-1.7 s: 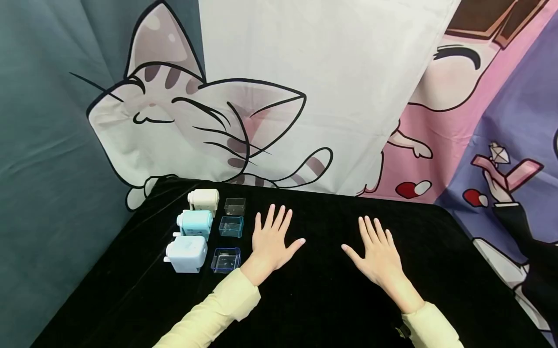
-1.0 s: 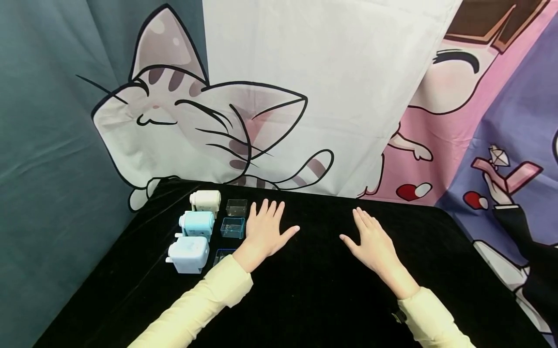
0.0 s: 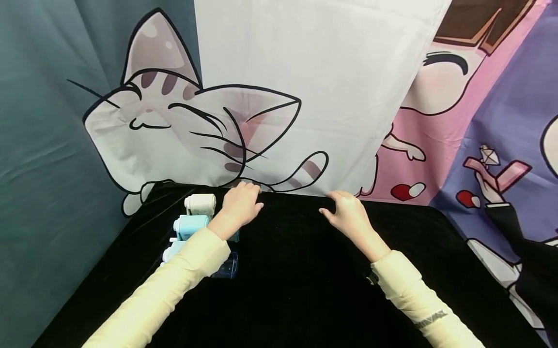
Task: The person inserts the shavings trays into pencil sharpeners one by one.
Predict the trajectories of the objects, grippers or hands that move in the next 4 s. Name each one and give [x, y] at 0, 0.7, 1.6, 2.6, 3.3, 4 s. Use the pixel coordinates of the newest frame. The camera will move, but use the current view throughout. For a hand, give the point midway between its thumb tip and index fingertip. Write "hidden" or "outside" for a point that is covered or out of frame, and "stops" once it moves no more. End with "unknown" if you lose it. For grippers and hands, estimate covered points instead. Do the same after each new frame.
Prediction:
left hand: [261, 198] [230, 185] [210, 186] [208, 203] [208, 208] [208, 208]
right hand: [323, 202] [303, 189] [283, 185] [265, 195] [250, 201] [238, 210]

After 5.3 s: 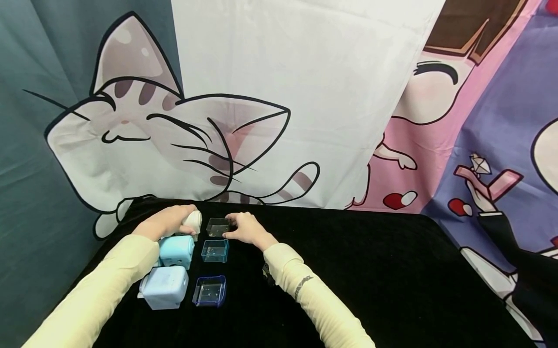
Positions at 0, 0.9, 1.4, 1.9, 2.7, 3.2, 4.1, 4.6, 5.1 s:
clear gray shavings tray: [218, 227] [218, 226] [217, 227] [215, 228] [212, 228] [210, 228] stops
right hand: [222, 229] [222, 228] [222, 228] [220, 228] [215, 229] [212, 229] [210, 230] [207, 231] [204, 231]

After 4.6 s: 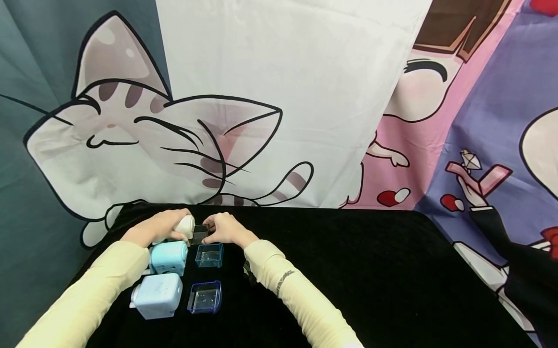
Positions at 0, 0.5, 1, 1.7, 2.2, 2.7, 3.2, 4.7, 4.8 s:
right hand: [201, 236] [197, 236] [194, 236] [195, 233] [198, 236] [197, 236] [195, 238] [189, 240] [190, 240]

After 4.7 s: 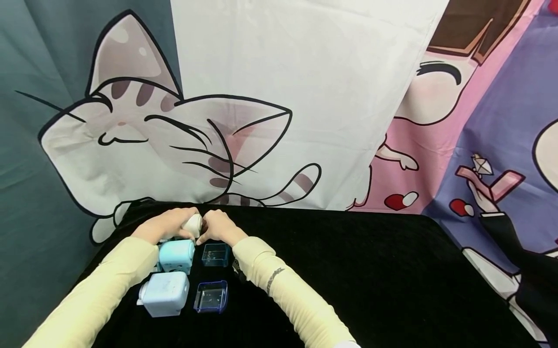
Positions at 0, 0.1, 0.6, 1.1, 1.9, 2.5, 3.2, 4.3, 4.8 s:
left hand: [194, 231] [194, 231] [194, 230] [195, 230] [198, 227] [198, 216] [194, 222] [186, 250] [186, 254]
right hand: [196, 239] [197, 239] [197, 238] [197, 238] [196, 237] [201, 228] [204, 225] [209, 245] [216, 255]

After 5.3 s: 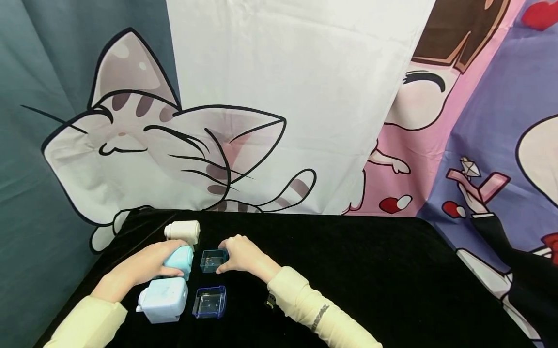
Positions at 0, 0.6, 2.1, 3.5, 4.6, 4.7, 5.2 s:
clear teal shavings tray: [214, 261] [214, 260] [204, 264] [200, 264] stops
right hand: [216, 262] [216, 261] [205, 265] [195, 266] stops

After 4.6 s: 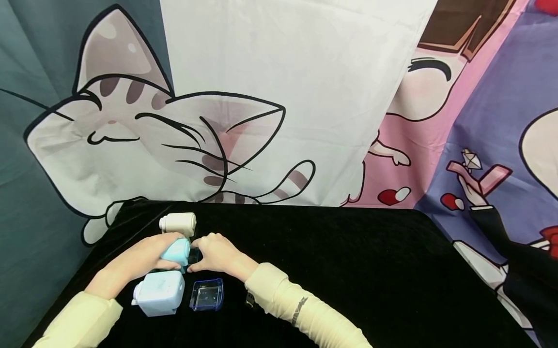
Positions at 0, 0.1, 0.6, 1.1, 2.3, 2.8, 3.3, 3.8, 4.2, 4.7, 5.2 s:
left hand: [182, 257] [181, 257] [182, 256] [181, 256] [182, 256] [182, 257] [182, 257] [182, 256] [182, 257] [185, 248] [176, 243]
right hand: [186, 260] [186, 260] [190, 258] [189, 259] [184, 261] [182, 263] [181, 263] [180, 264] [180, 263] [187, 259] [193, 251]

